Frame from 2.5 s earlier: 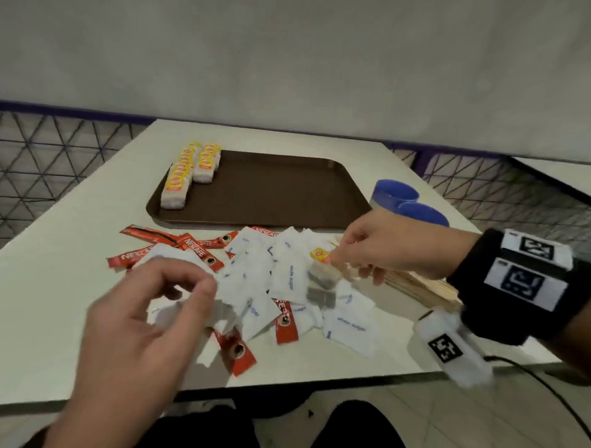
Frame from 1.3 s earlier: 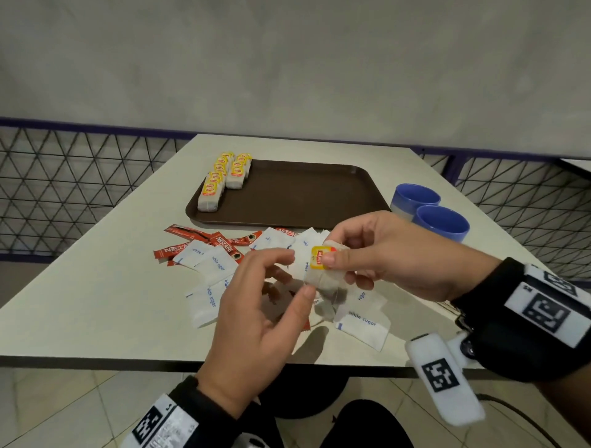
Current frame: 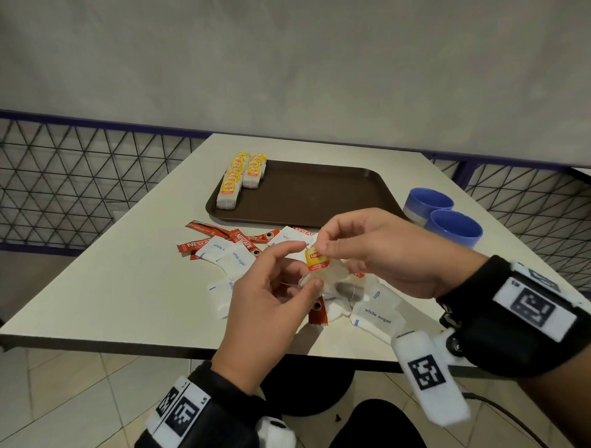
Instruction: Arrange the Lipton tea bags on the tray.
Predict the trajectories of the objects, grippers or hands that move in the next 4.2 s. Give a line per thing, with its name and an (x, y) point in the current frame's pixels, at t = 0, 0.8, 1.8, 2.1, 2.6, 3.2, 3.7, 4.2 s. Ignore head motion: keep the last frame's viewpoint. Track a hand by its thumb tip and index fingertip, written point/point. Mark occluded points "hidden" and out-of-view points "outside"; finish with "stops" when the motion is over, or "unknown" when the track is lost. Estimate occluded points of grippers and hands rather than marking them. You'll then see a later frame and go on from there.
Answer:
Lipton tea bag with yellow tag: (321, 271) (309, 273) (295, 270) (281, 258) (290, 279) (281, 258) (279, 261) (298, 260)
left hand: (320, 282)/(309, 246) (320, 277)/(307, 248) (293, 264)/(300, 261) (273, 249)/(282, 249) (288, 262)/(295, 271) (278, 258)/(289, 250) (284, 254)/(291, 249) (297, 263)/(306, 256)
right hand: (317, 249)/(314, 254) (323, 226)/(322, 227) (352, 212)/(346, 201) (334, 277)/(325, 271) (370, 225)/(366, 216) (308, 276)/(305, 272) (298, 285)/(302, 280) (311, 253)/(306, 254)

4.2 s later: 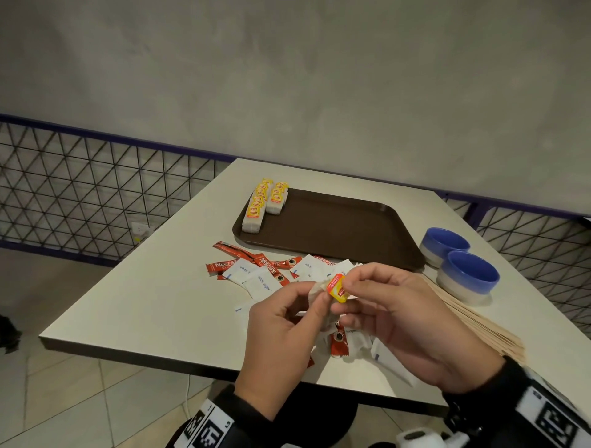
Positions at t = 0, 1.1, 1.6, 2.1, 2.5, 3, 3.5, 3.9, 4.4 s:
Lipton tea bag with yellow tag: (329, 292) (346, 303) (337, 309) (339, 301) (345, 294) (346, 298) (347, 302) (341, 303) (327, 298)
left hand: (328, 294)/(337, 289) (314, 298)/(323, 270) (334, 309)/(339, 296) (335, 309)/(329, 283) (330, 302)/(333, 287) (332, 303)/(339, 295) (334, 305)/(340, 300) (323, 300)/(318, 274) (319, 295)/(311, 272)
right hand: (342, 286)/(336, 286) (355, 290)/(347, 277) (344, 299)/(343, 282) (349, 293)/(348, 283) (344, 289)/(352, 279) (342, 291)/(349, 281) (338, 292)/(341, 283) (336, 298)/(341, 275) (339, 278)/(333, 269)

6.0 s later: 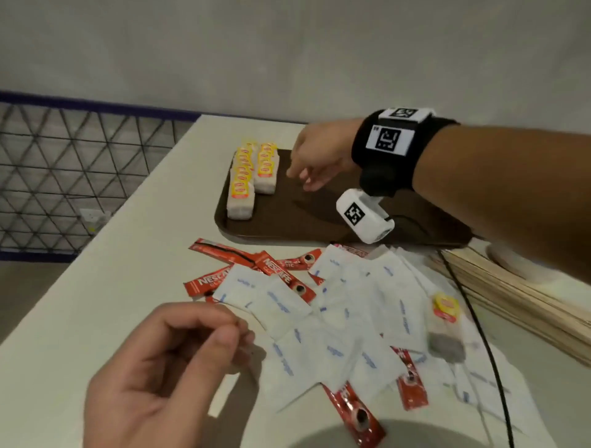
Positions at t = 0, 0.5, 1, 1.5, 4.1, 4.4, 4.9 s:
Lipton tea bag with yellow tag: (445, 329) (530, 376) (540, 394) (525, 311) (261, 177) (252, 182) (196, 381)
left hand: (260, 381)/(239, 341) (226, 329)/(230, 332) (224, 321)/(242, 327) (227, 322)/(242, 328) (267, 354)/(245, 355) (246, 360)/(228, 308) (237, 341)/(220, 291)
right hand: (292, 177)/(295, 177) (452, 324)/(446, 303) (442, 335)/(458, 328) (435, 272)/(430, 263) (272, 176)/(277, 171) (275, 177)/(278, 176) (272, 303)/(258, 295)

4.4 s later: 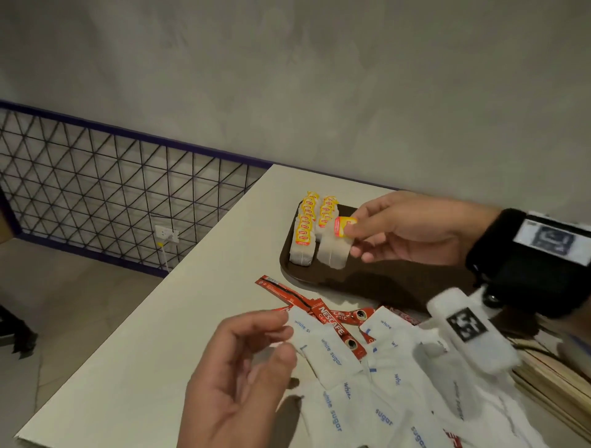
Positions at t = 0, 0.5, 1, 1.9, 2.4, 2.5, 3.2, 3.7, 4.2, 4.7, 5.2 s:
Lipton tea bag with yellow tag: (336, 243) (315, 347) (318, 368) (340, 378) (346, 344) (350, 292) (327, 236) (326, 238) (325, 241) stops
left hand: (317, 396)/(299, 345) (308, 377)/(299, 329) (307, 380)/(316, 344) (329, 407)/(330, 338) (307, 391)/(313, 325) (308, 384)/(305, 322) (330, 408)/(328, 370) (333, 414)/(326, 376) (337, 421)/(328, 381) (323, 414)/(325, 391) (307, 375)/(317, 364)
right hand: (345, 235)/(347, 235) (342, 350)/(325, 340) (354, 364)/(332, 347) (358, 354)/(352, 356) (360, 319)/(358, 317) (358, 269)/(361, 269) (329, 226)/(327, 225) (310, 247)/(323, 245) (312, 245)/(320, 247) (327, 233)/(337, 242) (336, 334)/(354, 328)

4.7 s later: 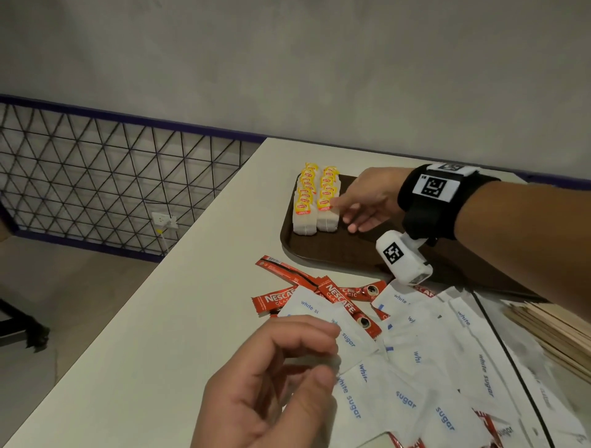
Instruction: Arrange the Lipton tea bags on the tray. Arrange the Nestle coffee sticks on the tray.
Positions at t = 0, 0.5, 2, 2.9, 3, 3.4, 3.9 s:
bunch of red Nescafe coffee sticks: (348, 308) (355, 311) outside outside outside outside outside
left hand: (340, 408)/(340, 381) (318, 361)/(328, 350) outside/(470, 416) outside/(557, 414) (520, 434)/(553, 398) (562, 434)/(529, 330) (541, 427)/(533, 342)
right hand: (329, 205)/(341, 214) (346, 312)/(365, 303) outside outside/(578, 401) (557, 419)/(569, 395) (555, 441)/outside outside

